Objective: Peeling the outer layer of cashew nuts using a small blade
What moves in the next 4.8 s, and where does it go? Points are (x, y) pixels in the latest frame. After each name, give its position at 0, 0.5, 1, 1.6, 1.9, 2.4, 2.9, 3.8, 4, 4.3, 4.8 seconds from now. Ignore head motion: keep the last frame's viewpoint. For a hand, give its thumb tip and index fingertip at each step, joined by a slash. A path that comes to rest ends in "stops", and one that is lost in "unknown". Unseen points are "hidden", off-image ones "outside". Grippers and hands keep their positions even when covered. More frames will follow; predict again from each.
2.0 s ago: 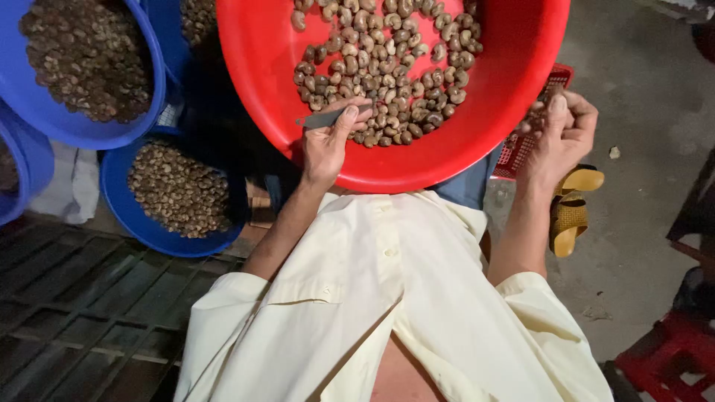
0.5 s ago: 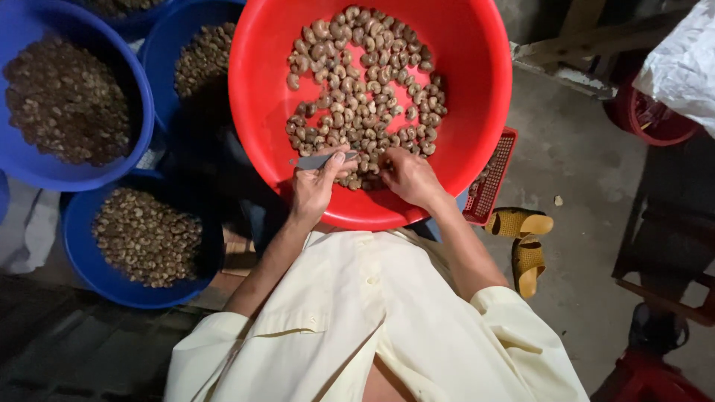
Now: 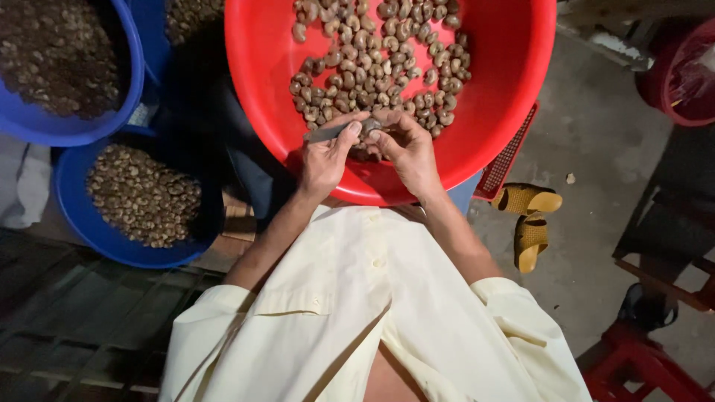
small gray blade: (334, 132) (334, 134) (336, 138) (338, 139) (337, 137) (334, 138) (343, 149) (339, 148) (339, 148) (337, 143) (333, 139)
brown cashew nut: (371, 126) (376, 125) (379, 122) (379, 126) (380, 125) (379, 128) (385, 128) (383, 130) (384, 131) (384, 130) (395, 127)
left hand: (358, 126)/(367, 117) (360, 125)/(369, 115) (362, 130)/(370, 119) (363, 132)/(372, 120) (362, 131)/(372, 121) (359, 129)/(371, 119) (371, 140)/(380, 127) (364, 139)/(375, 127) (364, 140)/(374, 129) (365, 136)/(375, 124) (358, 130)/(369, 119)
right hand: (374, 134)/(375, 118) (373, 132)/(379, 115) (380, 134)/(385, 112) (377, 139)/(384, 120) (379, 133)/(385, 119) (385, 133)/(383, 122) (394, 127)/(387, 134) (392, 131)/(388, 138) (393, 131)/(388, 138) (393, 130)/(389, 137) (406, 128)/(398, 131)

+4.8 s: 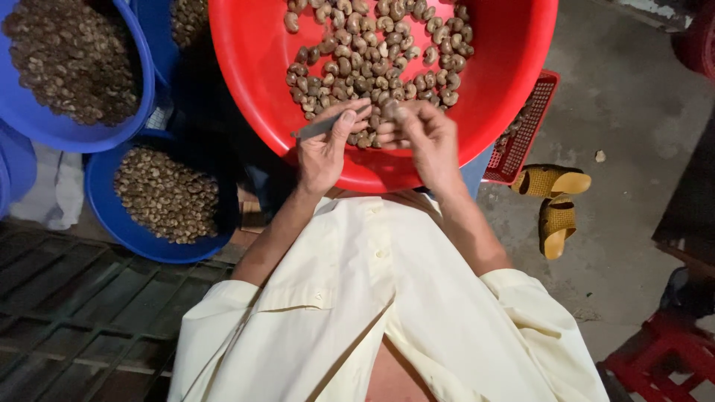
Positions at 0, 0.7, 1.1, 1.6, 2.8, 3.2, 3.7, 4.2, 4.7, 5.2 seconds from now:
right hand: (401, 109)/(394, 113) (585, 124)/(589, 113) (419, 88)/(420, 73) (404, 85)/(392, 61) (384, 115)/(386, 89) (377, 122)/(381, 93) (382, 121)/(384, 91) (379, 123)/(379, 96) (382, 121)/(376, 97) (376, 120)/(370, 95)

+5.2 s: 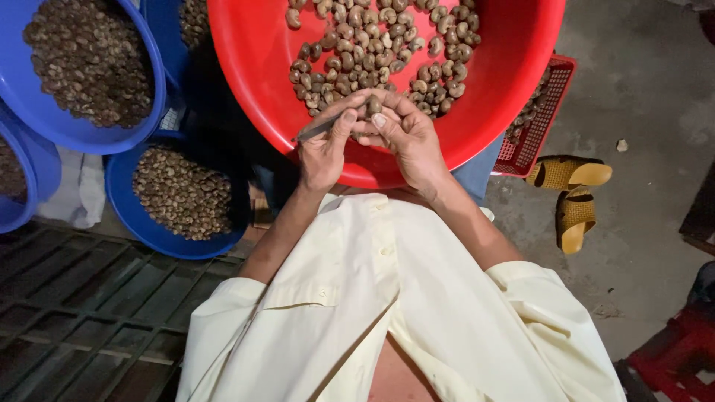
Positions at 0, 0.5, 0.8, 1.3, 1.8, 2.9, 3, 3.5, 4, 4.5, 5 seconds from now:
brown cashew nut: (374, 106) (376, 108) (415, 96) hidden hidden hidden hidden hidden hidden hidden hidden
right hand: (374, 117)/(368, 91) (382, 117)/(371, 96) (412, 110)/(408, 94) (574, 118)/(592, 105) (389, 111)/(389, 93) (378, 125)/(388, 112) (381, 115)/(384, 108) (358, 127)/(358, 122) (376, 109)/(368, 95) (378, 116)/(371, 91) (373, 121)/(376, 100)

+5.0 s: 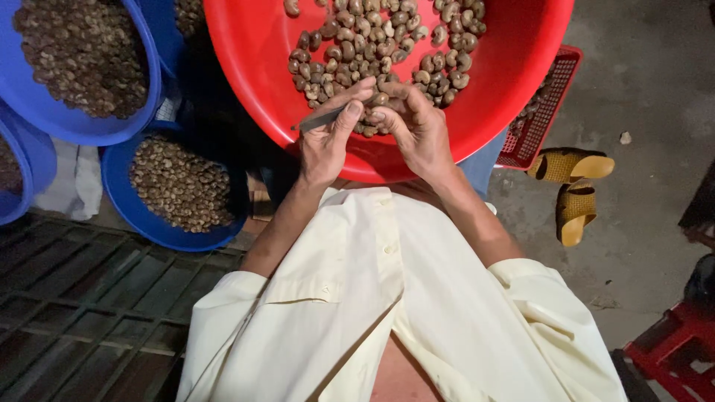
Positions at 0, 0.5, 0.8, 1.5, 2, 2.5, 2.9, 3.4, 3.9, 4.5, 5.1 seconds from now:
small gray blade: (328, 117) (328, 115) (329, 118) (328, 117) (329, 120) (332, 115) (330, 107) (330, 108) (325, 109) (333, 113) (327, 103)
brown cashew nut: (380, 99) (381, 95) (380, 99) (375, 99) (379, 100) (426, 93) hidden hidden hidden hidden hidden
brown cashew nut: hidden hidden hidden hidden hidden hidden hidden hidden hidden (373, 98) (377, 79)
left hand: (358, 107)/(369, 92) (355, 103)/(368, 88) (361, 108)/(371, 95) (352, 105)/(363, 88) (350, 109)/(363, 92) (356, 103)/(370, 93) (348, 99)/(359, 90) (349, 100)/(362, 90) (341, 101)/(354, 92) (351, 100)/(361, 87) (346, 92)/(355, 81)
right hand: (376, 112)/(379, 89) (381, 107)/(385, 86) (376, 112)/(383, 93) (384, 105)/(376, 117) (387, 104)/(378, 113) (428, 103)/(422, 97) (574, 97)/(567, 104) (452, 77)/(462, 55) (394, 84)/(391, 61) (377, 105)/(379, 89) (383, 88)/(383, 69)

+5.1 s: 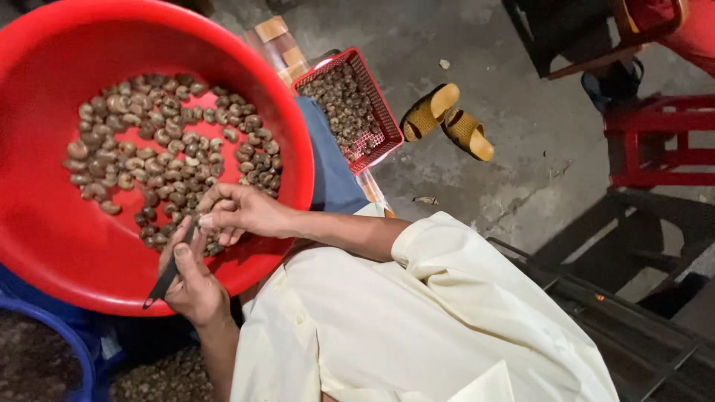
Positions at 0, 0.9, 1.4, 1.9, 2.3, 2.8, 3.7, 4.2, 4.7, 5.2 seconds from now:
small gray blade: (171, 268) (166, 293) (162, 280) (165, 278) (160, 284) (168, 262) (161, 279) (162, 278) (166, 283) (146, 298)
brown cashew nut: (198, 218) (200, 247) (284, 133) hidden hidden hidden hidden hidden hidden hidden
brown cashew nut: hidden hidden hidden hidden hidden hidden (193, 231) (193, 237) (200, 238) (254, 150)
left hand: (179, 249)/(180, 234) (180, 266)/(184, 253) (167, 263)/(181, 244) (170, 263)/(182, 245) (168, 265)/(173, 249) (176, 240)/(182, 227) (170, 261)/(171, 246) (173, 262)/(174, 249) (177, 260)/(179, 249) (147, 282)/(162, 263)
right hand: (205, 221)/(199, 207) (205, 257)/(192, 235) (286, 137)/(283, 127) (277, 142)/(273, 131) (257, 205)/(252, 192) (225, 219)/(220, 201) (199, 237)/(187, 228) (203, 245)/(188, 232) (205, 250)/(197, 233) (254, 158)/(250, 145)

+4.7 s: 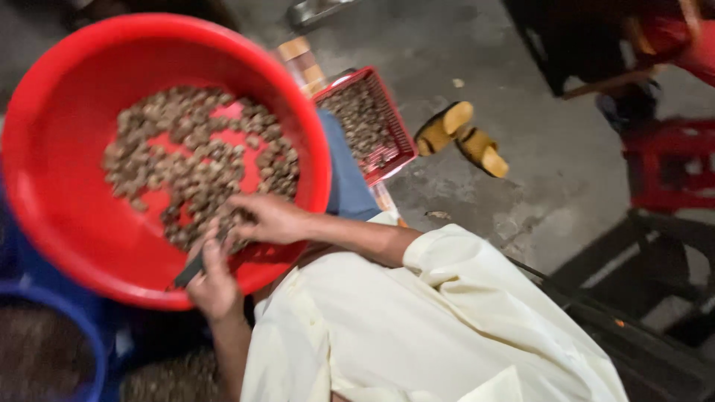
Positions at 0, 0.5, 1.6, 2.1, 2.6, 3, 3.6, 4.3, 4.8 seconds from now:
small gray blade: (198, 264) (179, 276) (188, 263) (183, 270) (181, 272) (184, 271) (189, 270) (194, 267) (189, 272)
brown cashew nut: (230, 223) (285, 140) hidden hidden hidden hidden hidden hidden hidden
brown cashew nut: hidden hidden hidden (211, 222) (211, 228) (216, 228) (216, 230) (230, 229) (220, 221)
left hand: (209, 243)/(211, 233) (182, 260)/(195, 245) (192, 250)/(200, 234) (192, 247)/(194, 232) (189, 248)/(192, 233) (195, 247)/(199, 234) (204, 247)/(204, 237) (205, 243)/(206, 231) (200, 247)/(199, 233)
right hand: (235, 235)/(228, 218) (285, 148)/(282, 135) (262, 184)/(247, 166) (212, 224)/(204, 212) (218, 236)/(209, 217) (221, 238)/(209, 217) (220, 241)/(209, 217) (225, 233)/(216, 223) (222, 226)/(211, 221)

